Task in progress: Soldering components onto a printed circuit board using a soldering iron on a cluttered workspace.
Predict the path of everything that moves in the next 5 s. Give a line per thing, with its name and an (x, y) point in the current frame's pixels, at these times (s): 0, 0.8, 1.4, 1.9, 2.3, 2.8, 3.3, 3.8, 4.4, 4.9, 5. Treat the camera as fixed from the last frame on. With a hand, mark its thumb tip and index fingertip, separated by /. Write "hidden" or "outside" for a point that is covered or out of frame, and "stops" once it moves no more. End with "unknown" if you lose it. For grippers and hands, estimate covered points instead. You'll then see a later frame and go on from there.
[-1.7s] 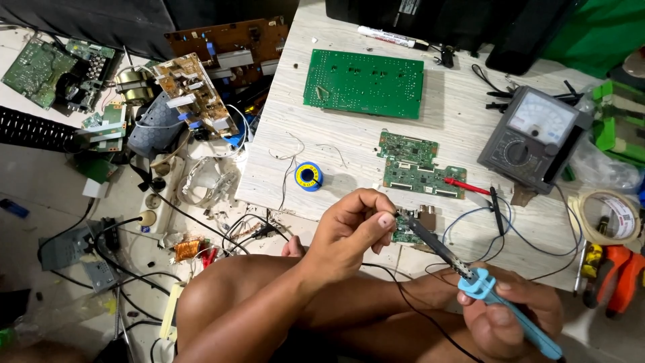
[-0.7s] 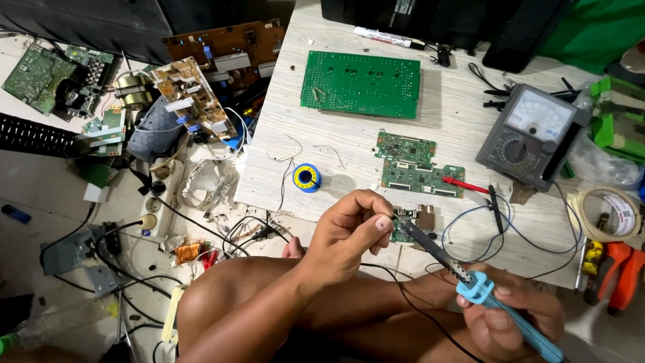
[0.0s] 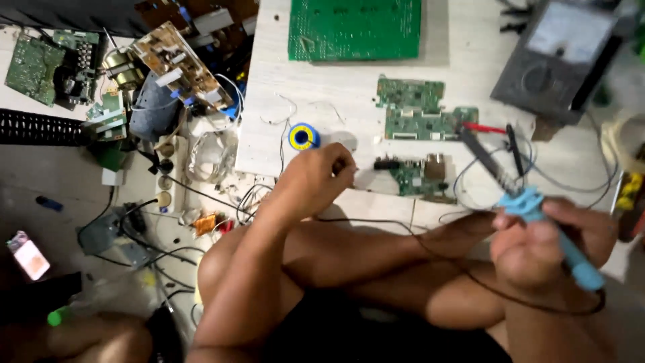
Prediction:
blue-handled soldering iron: (524, 205) (531, 194) (545, 184) (546, 183) (540, 183) (540, 182) (485, 167) (457, 174) (472, 171) stops
small green circuit board with metal ports: (415, 176) (415, 176) (415, 176) (415, 176) (415, 176) (420, 178) (419, 179) (399, 171) (398, 170) (400, 170) (403, 170)
left hand: (350, 170)/(351, 172) (365, 161)/(351, 163) (359, 165)/(367, 156) (354, 172)/(359, 173) (358, 172)/(360, 172) (374, 174)/(372, 170) (399, 197)/(397, 193) (380, 181)/(378, 175) (388, 189)/(384, 186) (389, 184)/(386, 186) (386, 177)/(383, 179)
right hand: (543, 227)/(553, 213) (544, 211)/(547, 198) (560, 204)/(568, 192) (559, 201)/(568, 191) (554, 201)/(564, 191) (551, 200)/(559, 189) (501, 175)/(500, 170) (474, 181)/(473, 177) (489, 179)/(486, 175) stops

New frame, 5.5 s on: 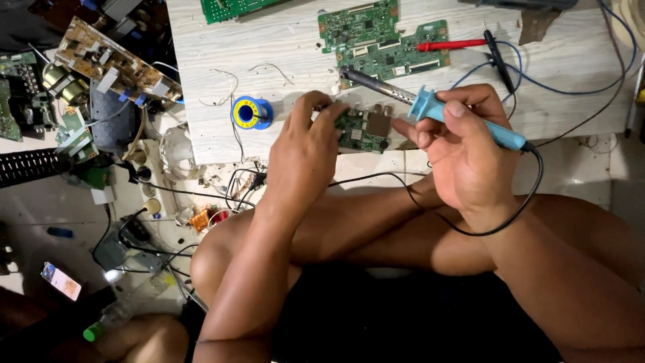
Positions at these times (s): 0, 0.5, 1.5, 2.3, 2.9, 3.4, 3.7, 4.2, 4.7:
blue-handled soldering iron: (428, 106) (436, 98) (434, 112) (440, 92) (432, 95) (448, 90) (457, 90) (473, 87) (566, 228)
small green circuit board with metal ports: (355, 126) (353, 126) (351, 125) (352, 144) (350, 138) (346, 133) (350, 137) (357, 130) (350, 128)
left hand: (328, 133)/(341, 104) (329, 144)/(338, 111) (333, 140)/(331, 118) (354, 162)/(326, 144) (360, 159)/(326, 140) (358, 156)/(327, 139) (364, 155)/(333, 132) (352, 145)/(347, 124) (397, 167)/(380, 149)
right hand: (448, 109)/(444, 108) (457, 102)/(454, 98) (463, 107)/(451, 108) (462, 93)/(467, 95) (451, 102)/(451, 97) (469, 94)/(463, 90) (475, 92)/(474, 83) (496, 94)/(497, 89) (546, 271)/(578, 262)

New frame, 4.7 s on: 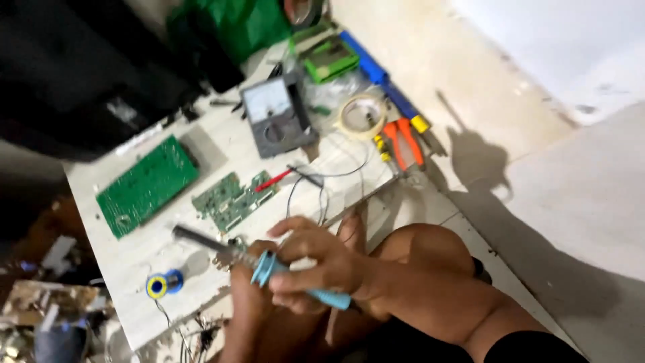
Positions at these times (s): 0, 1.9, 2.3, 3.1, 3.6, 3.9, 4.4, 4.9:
blue-handled soldering iron: (266, 269) (326, 236) (363, 233) (336, 231) (318, 230) (289, 232) (332, 240) (302, 239)
thin metal tweezers: hidden (265, 295) (247, 358) (184, 357) (199, 269) (200, 266) (203, 262) (209, 258)
left hand: (280, 269)/(265, 263) (234, 317)/(230, 307) outside (206, 351)/(198, 339) (203, 270)/(205, 262) (205, 249)/(208, 245) (210, 257)/(207, 254) (216, 254)/(214, 252)
right hand: (280, 295)/(275, 283) (342, 276)/(329, 243) (309, 234)/(307, 230) unknown

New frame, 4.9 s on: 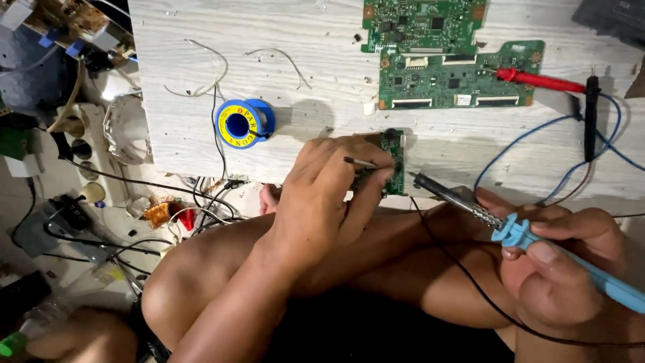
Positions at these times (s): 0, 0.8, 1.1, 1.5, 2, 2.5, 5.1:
thin metal tweezers: (367, 164) (361, 158) (369, 166) (378, 169) (380, 167) (378, 166) hidden
left hand: (384, 169)/(383, 162) (378, 167)/(378, 159) (383, 172)/(385, 166) (391, 171)/(384, 173) (389, 170)/(384, 170) (389, 171)/(384, 169) (286, 333)/(298, 288)
right hand: (541, 246)/(539, 236) (532, 237)/(530, 231) (531, 239)/(533, 236) (528, 239)/(530, 236) stops

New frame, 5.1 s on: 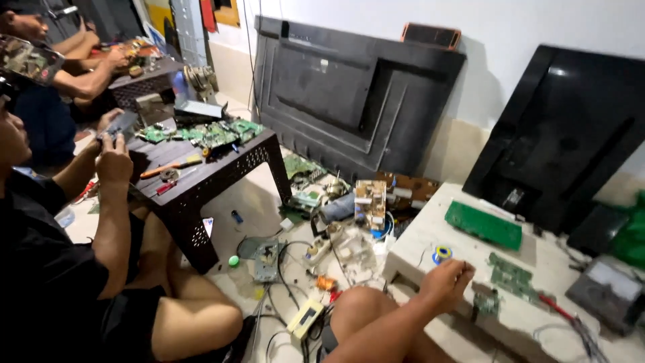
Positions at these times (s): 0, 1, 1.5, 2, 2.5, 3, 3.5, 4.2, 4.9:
blue-handled soldering iron: hidden hidden (583, 347) (566, 342) (564, 346) (561, 347) stops
small green circuit board with metal ports: (486, 300) (486, 300) (486, 300) (498, 306) stops
thin metal tweezers: hidden hidden (496, 257) (501, 272) (505, 275) stops
left hand: (471, 270)/(472, 270) (474, 262)/(477, 257) (505, 265)/(507, 264) (507, 276)/(510, 276) (510, 278)/(508, 278) (512, 279)/(513, 280) stops

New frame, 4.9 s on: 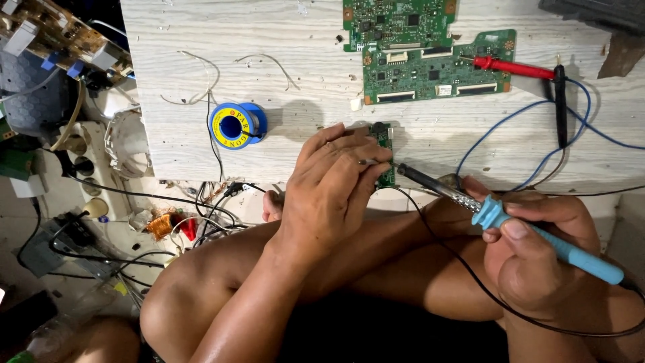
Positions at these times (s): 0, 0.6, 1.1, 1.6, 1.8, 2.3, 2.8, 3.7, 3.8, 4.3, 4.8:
blue-handled soldering iron: (490, 213) (489, 213) (489, 213) (488, 213) (487, 213) (496, 214) (495, 214) (498, 215) (498, 214) (527, 206) (577, 272)
small green circuit board with metal ports: (380, 158) (380, 158) (381, 158) (381, 158) (381, 158) (382, 157) (382, 158) (381, 159) (382, 160) (369, 184) (373, 182)
thin metal tweezers: (370, 161) (373, 163) (373, 164) (374, 164) (375, 164) (376, 165) (374, 163) (362, 156) (366, 162) (328, 160) (346, 162)
left hand: (381, 162)/(384, 157) (382, 164)/(385, 159) (383, 163)/(385, 161) (383, 163)/(386, 159) (383, 163)/(386, 159) (384, 163)/(387, 159) (384, 162)/(387, 158) (376, 161)/(380, 155) (380, 166)/(382, 156) (320, 191)/(330, 175) (352, 206)/(335, 189)
right hand: (515, 225)/(517, 214) (514, 225)/(516, 213) (511, 224)/(516, 214) (512, 223)/(514, 211) (512, 223)/(516, 211) (520, 227)/(522, 215) (520, 227)/(522, 215) (524, 222)/(523, 218) (522, 225)/(523, 219) (552, 217)/(556, 213) (597, 279)/(604, 275)

